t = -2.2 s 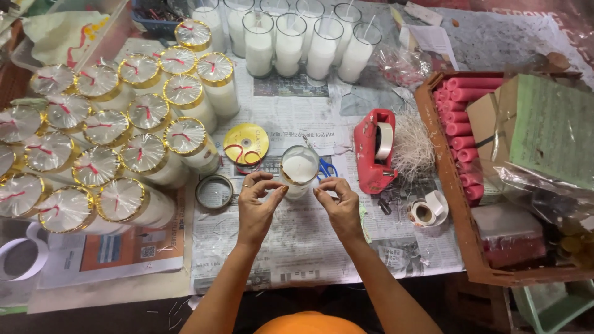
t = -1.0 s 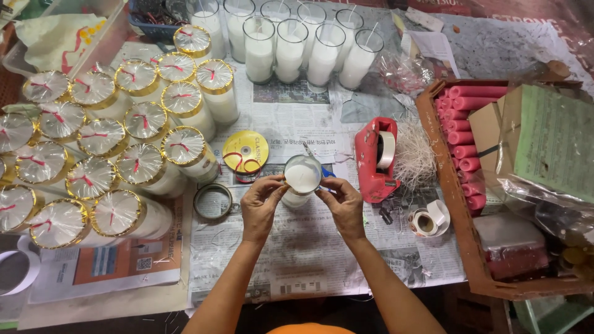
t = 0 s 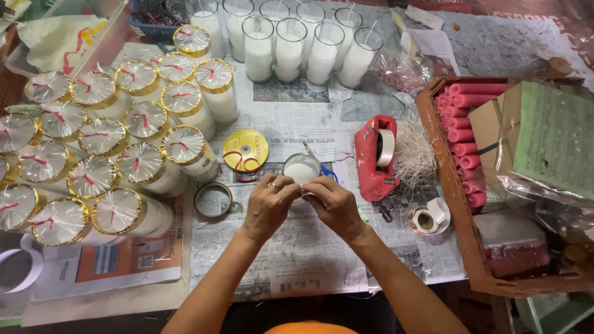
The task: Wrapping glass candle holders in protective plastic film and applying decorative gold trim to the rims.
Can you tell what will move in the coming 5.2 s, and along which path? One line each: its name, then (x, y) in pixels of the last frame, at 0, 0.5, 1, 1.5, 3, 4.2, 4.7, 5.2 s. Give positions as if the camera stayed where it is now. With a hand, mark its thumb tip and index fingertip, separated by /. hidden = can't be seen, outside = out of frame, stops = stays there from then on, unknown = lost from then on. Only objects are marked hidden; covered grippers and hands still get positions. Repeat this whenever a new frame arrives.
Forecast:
strip of clear tape: hidden hidden (385, 167) (392, 199) (302, 207) (293, 188) stops
left hand: (299, 189)/(300, 191) (299, 195)/(294, 190) (311, 191)/(297, 170) (270, 195)/(261, 181) (297, 208)/(294, 213) (281, 185)/(277, 183) (271, 177)/(269, 177) (288, 184)/(285, 188)
right hand: (305, 196)/(302, 189) (317, 192)/(315, 174) (390, 170)/(392, 176) (393, 201)/(393, 202) (356, 187)/(307, 195) (305, 188)/(314, 180) (312, 188)/(314, 185) (295, 188)/(295, 187)

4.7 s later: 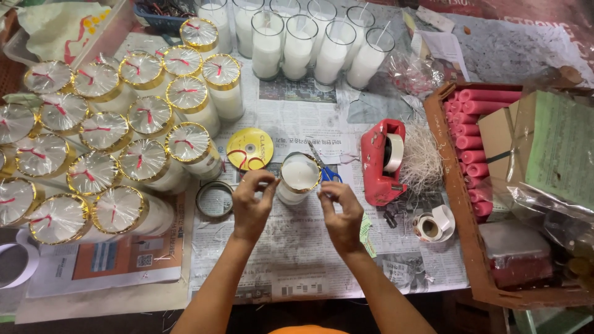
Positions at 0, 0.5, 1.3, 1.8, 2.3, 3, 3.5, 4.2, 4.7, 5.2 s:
strip of clear tape: hidden hidden (395, 171) (403, 195) (350, 213) (301, 199) (312, 206) (303, 196) stops
left hand: (277, 179)/(275, 180) (294, 187)/(290, 191) (312, 186)/(306, 186) (276, 199)/(262, 180) (293, 208)/(268, 158) (306, 219)/(291, 206) (300, 211)/(298, 214) (289, 195)/(285, 194) (290, 187)/(284, 186) (295, 195)/(298, 192)
right hand: (319, 192)/(321, 189) (301, 191)/(301, 190) (398, 175)/(400, 180) (408, 203)/(406, 204) (358, 210)/(355, 211) (313, 202)/(317, 205) (356, 203)/(323, 192) (318, 196)/(321, 194) (314, 188)/(324, 178) (308, 198)/(305, 196)

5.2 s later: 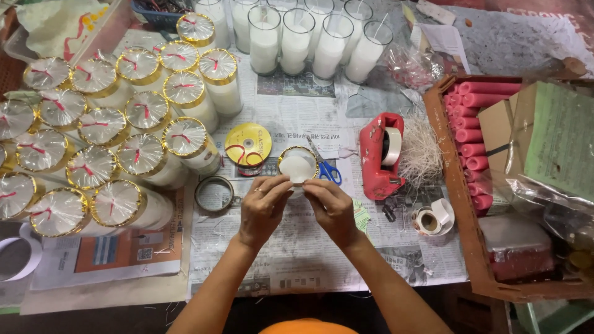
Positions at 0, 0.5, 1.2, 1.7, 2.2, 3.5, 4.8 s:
strip of clear tape: hidden hidden (392, 168) (387, 199) (329, 199) (304, 195) (300, 187)
left hand: (291, 189)/(294, 185) (295, 190)/(290, 185) (316, 187)/(304, 173) (292, 202)/(262, 162) (293, 206)/(265, 160) (290, 195)/(286, 195) (294, 192)/(297, 189)
right hand: (304, 191)/(301, 189) (306, 186)/(307, 184) (393, 167)/(392, 171) (389, 197)/(389, 201) (337, 191)/(328, 200) (318, 193)/(321, 191) (307, 194)/(304, 192)

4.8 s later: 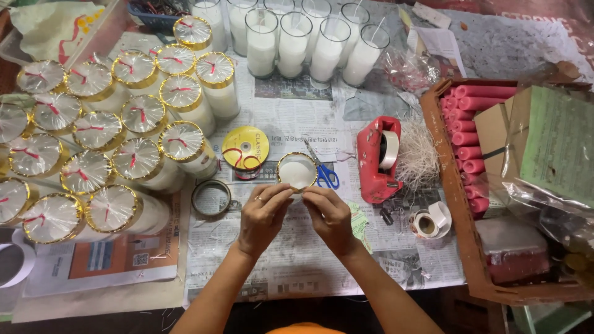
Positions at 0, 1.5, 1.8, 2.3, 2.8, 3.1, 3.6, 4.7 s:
clear plastic wrapping bag: hidden (516, 233) (531, 226) (518, 223) (353, 223) (337, 214) (296, 229) (274, 222)
left hand: (291, 196)/(294, 193) (265, 224)/(267, 216) (249, 226)/(250, 218) (258, 225)/(260, 218) (264, 225)/(279, 226) (261, 225)/(294, 217) (271, 248)/(261, 254) (263, 231)/(260, 231)
right hand: (304, 198)/(301, 196) (498, 236)/(500, 233) (545, 227)/(555, 237) (554, 231)/(550, 229) (389, 202)/(387, 205) (372, 208)/(363, 207) (332, 261)/(337, 249) (286, 246)/(293, 234)

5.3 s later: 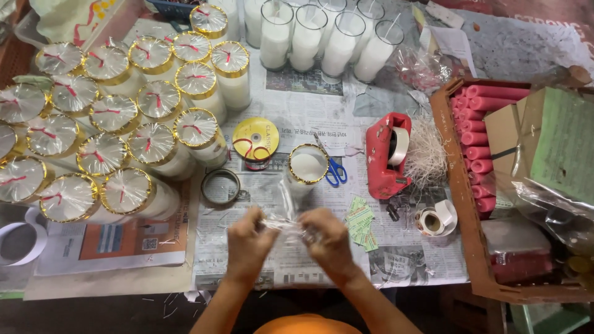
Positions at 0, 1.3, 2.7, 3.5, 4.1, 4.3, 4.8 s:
white glass candle with gold rim: (306, 170) (345, 168) (304, 172) stops
clear plastic wrapping bag: (289, 215) (287, 187) (301, 188) (304, 170) (308, 159) (310, 162) (310, 164)
left hand: (276, 230)/(263, 233) (272, 200)/(275, 174) (280, 172)/(281, 168) (276, 138)/(279, 140) (281, 143)/(280, 144) (276, 128)/(277, 131) (352, 177)/(329, 171)
right hand: (297, 229)/(300, 224) (360, 174)/(385, 148) (320, 167)/(318, 167) (342, 139)/(339, 140) (353, 144)/(353, 146) (352, 154)/(355, 162) (380, 173)/(375, 171)

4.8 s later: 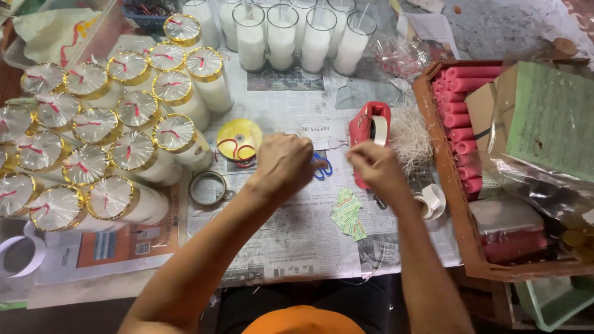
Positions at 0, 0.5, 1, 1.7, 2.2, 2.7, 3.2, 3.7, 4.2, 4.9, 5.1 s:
white glass candle with gold rim: (283, 165) (287, 165) (288, 174) (289, 184) (288, 184) (292, 183) (292, 184) (290, 185) (292, 183) (291, 175) (290, 174)
clear plastic wrapping bag: (282, 158) (284, 161) (276, 174) (274, 186) (267, 184) (279, 183) (282, 184) (279, 184) (282, 183) (284, 176) (283, 174)
left hand: (323, 167)/(301, 163) (281, 115)/(287, 129) (210, 158)/(222, 166) (217, 170)/(229, 179) (204, 170)/(192, 170) (274, 181)/(269, 184) (269, 184)/(264, 184) (266, 179)/(257, 183) (265, 183)/(275, 176) (268, 195)/(272, 166) (268, 195)/(272, 163)
right hand: (351, 162)/(346, 159) (316, 184)/(317, 166) (340, 168)/(341, 170) (337, 178)/(338, 176) (340, 178)/(343, 178) (328, 187)/(331, 165) (318, 183)/(320, 181) (319, 180)/(323, 180) (339, 173)/(340, 178) (384, 160)/(384, 161) (390, 165)/(388, 166)

